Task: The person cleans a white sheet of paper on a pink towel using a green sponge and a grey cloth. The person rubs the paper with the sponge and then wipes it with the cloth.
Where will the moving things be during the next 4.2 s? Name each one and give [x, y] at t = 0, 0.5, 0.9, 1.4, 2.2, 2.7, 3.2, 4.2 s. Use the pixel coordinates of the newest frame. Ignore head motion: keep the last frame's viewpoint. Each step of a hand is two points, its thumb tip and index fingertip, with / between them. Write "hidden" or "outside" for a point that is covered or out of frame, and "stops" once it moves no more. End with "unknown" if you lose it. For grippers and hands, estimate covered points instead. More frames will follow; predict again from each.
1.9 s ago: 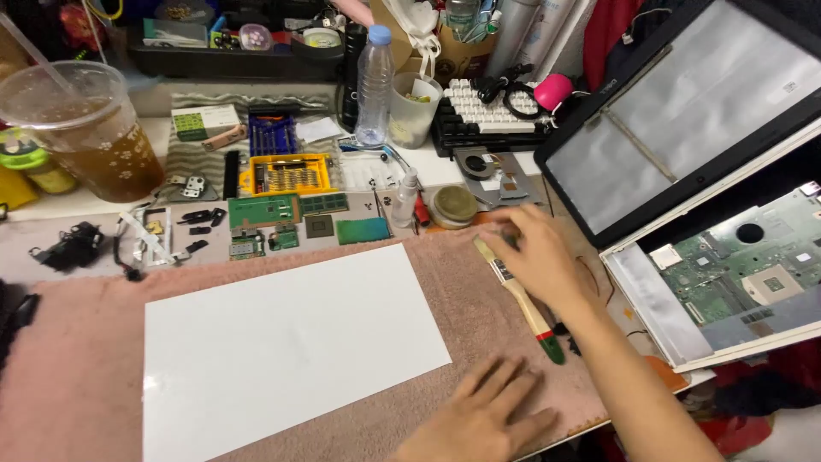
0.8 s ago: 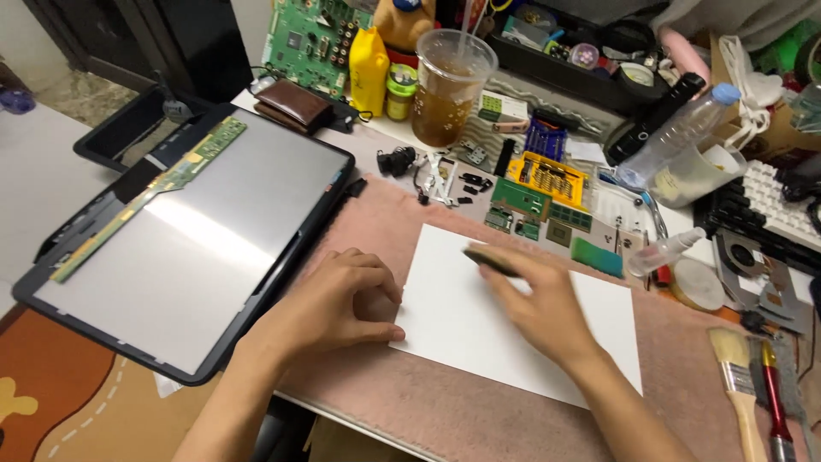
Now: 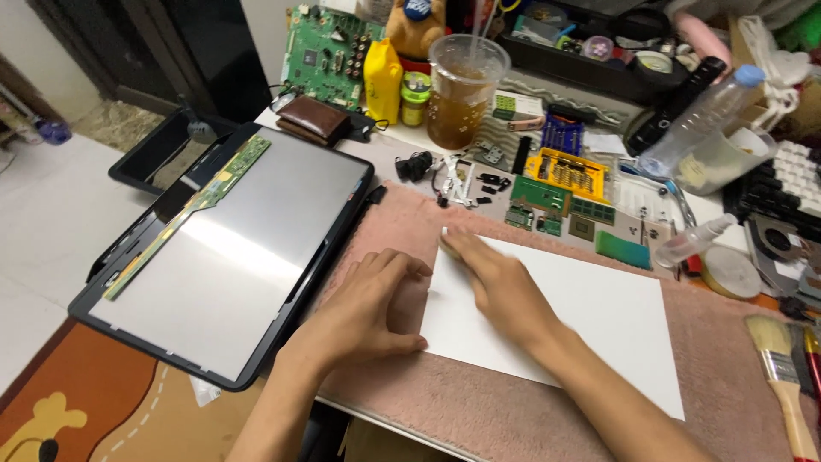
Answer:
round olive-green sponge pad: [459, 249] [454, 278] [439, 325] [446, 286] [470, 363] [510, 268] [479, 367] [545, 263]
left hand: [419, 350]/[422, 284] [421, 350]/[426, 251] [417, 352]/[425, 248] [405, 323]/[429, 258] [436, 319]/[434, 285] [428, 324]/[443, 295] [426, 322]/[441, 297] [465, 332]/[477, 299]
right hand: [467, 272]/[442, 234] [494, 327]/[441, 265] [472, 366]/[423, 315] [465, 311]/[421, 277] [493, 390]/[446, 369] [542, 305]/[496, 258] [515, 410]/[461, 359] [556, 282]/[531, 244]

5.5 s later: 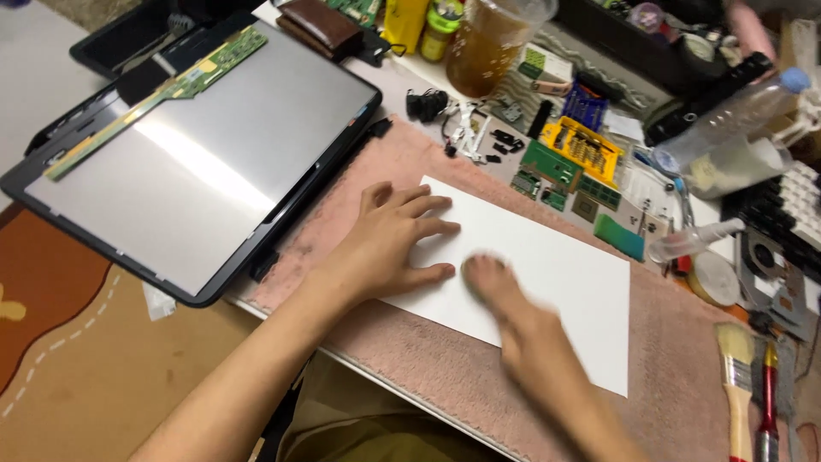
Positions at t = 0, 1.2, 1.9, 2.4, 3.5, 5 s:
round olive-green sponge pad: [482, 276] [539, 236] [582, 243] [600, 339] [626, 279] [408, 301]
left hand: [452, 274]/[458, 232] [494, 274]/[512, 236] [522, 287]/[544, 253] [519, 290]/[535, 255] [546, 311]/[561, 272] [419, 249]/[419, 238]
right hand: [504, 308]/[467, 265] [559, 262]/[526, 221] [598, 271]/[569, 226] [616, 379]/[581, 324] [630, 301]/[614, 266] [403, 312]/[387, 303]

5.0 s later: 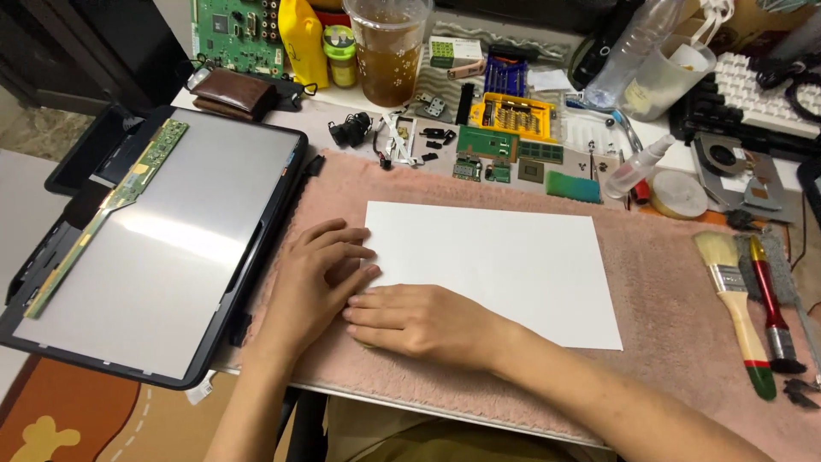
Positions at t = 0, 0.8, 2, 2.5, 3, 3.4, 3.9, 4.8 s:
round olive-green sponge pad: [372, 321] [632, 338] [571, 314] [501, 283] [426, 281] [606, 283] [371, 259] [377, 228]
left hand: [375, 268]/[374, 257] [374, 278]/[372, 251] [372, 340]/[370, 239] [373, 322]/[366, 219] [368, 322]/[356, 204] [372, 325]/[356, 206] [375, 291]/[355, 198] [377, 284]/[368, 273]
right hand: [370, 333]/[354, 329] [651, 363]/[608, 340] [602, 331]/[546, 312] [500, 304]/[480, 293] [424, 296]/[406, 293] [636, 295]/[584, 287] [373, 276]/[353, 262] [389, 236]/[355, 231]

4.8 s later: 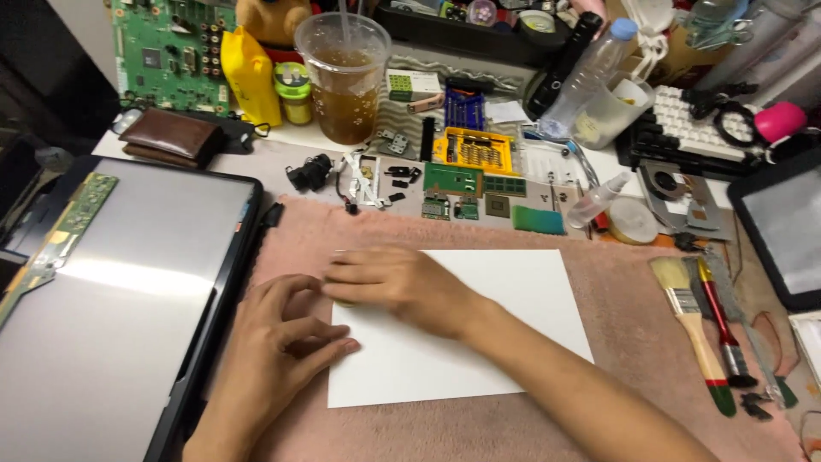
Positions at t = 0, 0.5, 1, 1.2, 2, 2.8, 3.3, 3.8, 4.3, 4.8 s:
round olive-green sponge pad: [349, 285] [575, 283] [343, 281] [420, 279] [565, 277] [575, 335] [353, 280] [340, 279] [346, 289] [369, 292]
left hand: [353, 347]/[343, 334] [350, 349]/[342, 339] [352, 349]/[340, 337] [347, 349]/[342, 336] [541, 397]/[534, 353] [397, 344]/[377, 365] [343, 350]/[335, 347] [348, 356]/[335, 347] stops
right hand: [363, 291]/[325, 291] [598, 299]/[556, 280] [351, 298]/[319, 281] [422, 299]/[396, 281] [566, 298]/[546, 269] [600, 332]/[561, 304] [360, 340]/[343, 305] [333, 303]/[313, 271] [334, 316]/[317, 282] [366, 317]/[350, 286]

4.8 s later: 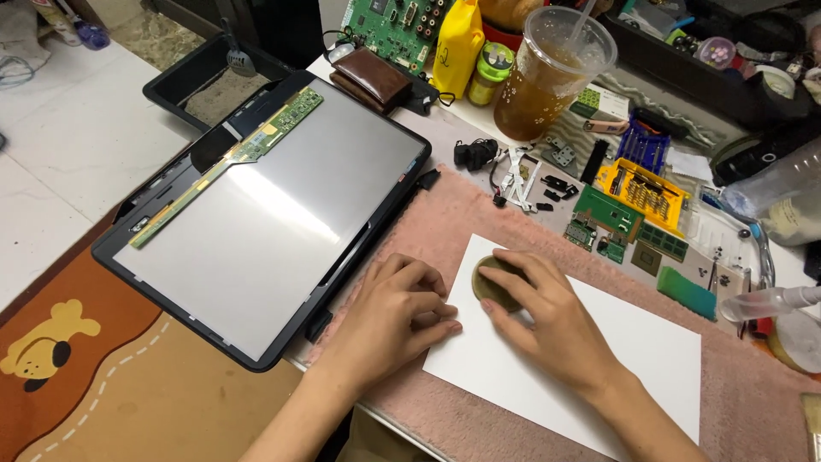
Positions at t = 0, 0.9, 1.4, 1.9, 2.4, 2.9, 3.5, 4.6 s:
round olive-green sponge pad: [499, 284] [494, 265] [517, 271] [529, 281] [504, 302] [505, 318] [484, 328] [491, 310]
left hand: [461, 331]/[451, 320] [462, 332]/[451, 319] [464, 331]/[437, 324] [463, 328]/[447, 308] [463, 331]/[464, 258] [458, 301]/[472, 267] [458, 278]/[471, 279] [462, 302]/[474, 278]
right hand: [486, 305]/[483, 270] [478, 287]/[465, 259] [503, 291]/[487, 265] [516, 306]/[500, 275] [490, 324]/[480, 300] [490, 344]/[475, 315] [463, 357]/[449, 324] [473, 340]/[453, 317]

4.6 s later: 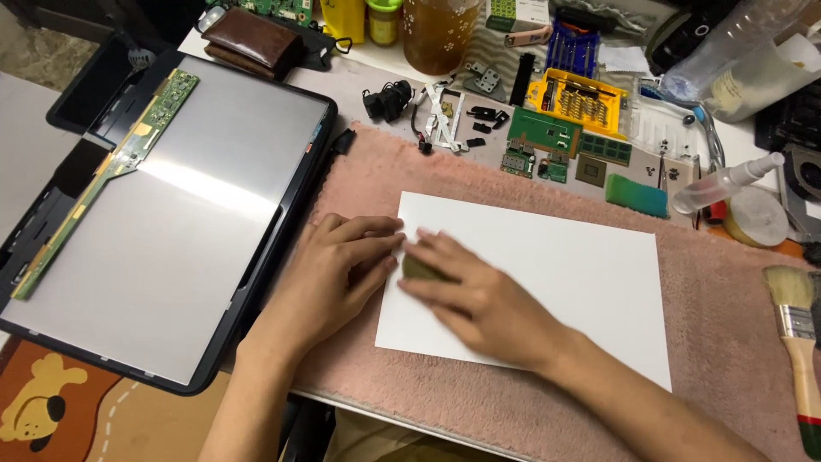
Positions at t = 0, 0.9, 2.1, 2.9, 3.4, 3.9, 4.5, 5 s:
round olive-green sponge pad: [428, 267] [495, 232] [516, 259] [488, 345] [522, 342] [531, 310] [509, 261] [515, 267]
left hand: [397, 266]/[407, 237] [409, 286]/[405, 239] [408, 286]/[408, 255] [409, 282]/[423, 255] [426, 322]/[422, 257] [426, 321]/[422, 257] [425, 321]/[425, 257] [471, 316]/[467, 290]
right hand: [416, 302]/[390, 285] [479, 245]/[461, 228] [499, 278]/[481, 249] [474, 374]/[446, 345] [514, 367]/[486, 335] [537, 340]/[492, 316] [523, 296]/[502, 266] [501, 289]/[491, 266]

